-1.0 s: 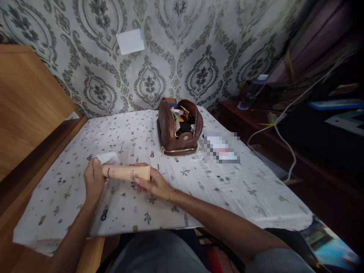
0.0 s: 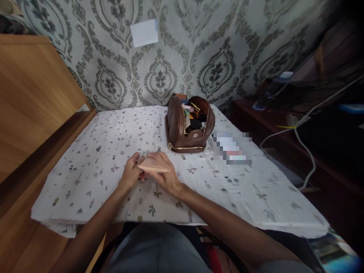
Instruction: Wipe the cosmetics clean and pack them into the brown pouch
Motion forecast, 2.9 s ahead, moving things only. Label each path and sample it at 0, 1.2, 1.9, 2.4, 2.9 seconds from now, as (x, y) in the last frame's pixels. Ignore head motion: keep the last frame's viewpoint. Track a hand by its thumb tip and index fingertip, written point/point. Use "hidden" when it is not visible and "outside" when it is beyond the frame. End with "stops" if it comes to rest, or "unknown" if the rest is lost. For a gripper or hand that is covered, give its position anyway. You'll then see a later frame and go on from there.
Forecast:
peach cosmetic tube: (152, 165) (174, 136) (194, 101) (194, 105) (194, 109)
left hand: (148, 159)/(141, 163) (137, 153)/(133, 149) (142, 155)/(140, 153) stops
right hand: (148, 168)/(144, 157) (172, 143)/(174, 144) (193, 104)/(195, 93) unknown

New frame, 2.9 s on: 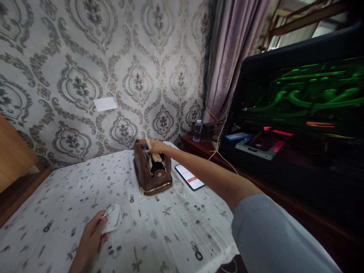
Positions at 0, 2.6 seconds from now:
right hand: (146, 152)/(151, 143) (152, 151)/(150, 151)

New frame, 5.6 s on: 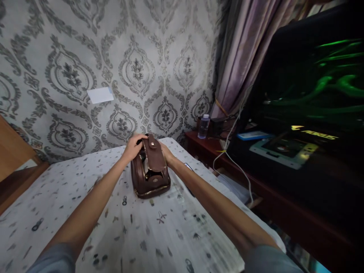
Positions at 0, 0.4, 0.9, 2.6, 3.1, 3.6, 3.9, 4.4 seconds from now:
left hand: (145, 141)/(147, 139) (141, 149)/(146, 147) (151, 177)/(151, 161) (138, 137)/(137, 138) unknown
right hand: (153, 141)/(149, 140) (155, 146)/(151, 144) (159, 153)/(153, 149) (153, 173)/(156, 161) stops

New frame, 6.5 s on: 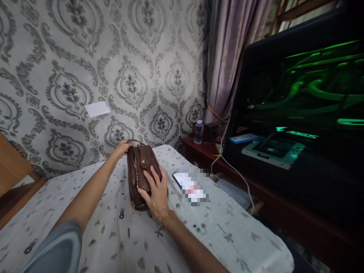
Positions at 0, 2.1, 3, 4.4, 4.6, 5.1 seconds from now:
left hand: (135, 143)/(134, 144) (134, 140)/(134, 140) (138, 146)/(137, 147) (144, 146)/(143, 146) (138, 146)/(136, 146) (136, 146)/(133, 149)

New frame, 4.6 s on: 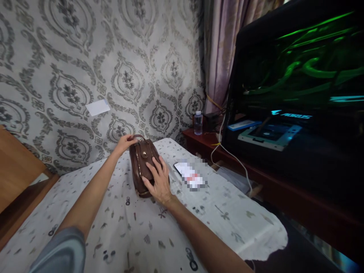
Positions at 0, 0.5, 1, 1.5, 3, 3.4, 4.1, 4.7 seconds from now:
left hand: (138, 140)/(136, 141) (137, 141)/(135, 144) (136, 145)/(134, 148) (148, 151)/(148, 146) (152, 159)/(150, 146) (145, 139)/(146, 139) (152, 144)/(148, 146) (138, 145)/(136, 147)
right hand: (145, 177)/(146, 164) (143, 177)/(145, 164) (144, 177)/(144, 164) (142, 178)/(147, 162) (145, 174)/(154, 157) (145, 174)/(153, 157) (145, 174)/(153, 158) (146, 174)/(147, 161)

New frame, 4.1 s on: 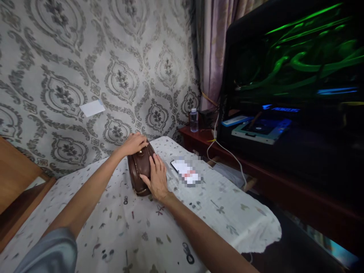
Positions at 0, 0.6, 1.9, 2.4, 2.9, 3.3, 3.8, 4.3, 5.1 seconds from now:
left hand: (147, 143)/(144, 145) (134, 144)/(132, 147) (131, 149)/(129, 151) (133, 158)/(133, 149) (142, 155)/(143, 143) stops
right hand: (142, 173)/(149, 157) (142, 173)/(143, 160) (143, 172)/(145, 160) (145, 173)/(143, 159) (143, 174)/(144, 158) (154, 166)/(149, 156) (157, 164)/(152, 154) (149, 168)/(155, 155) (142, 177)/(136, 169)

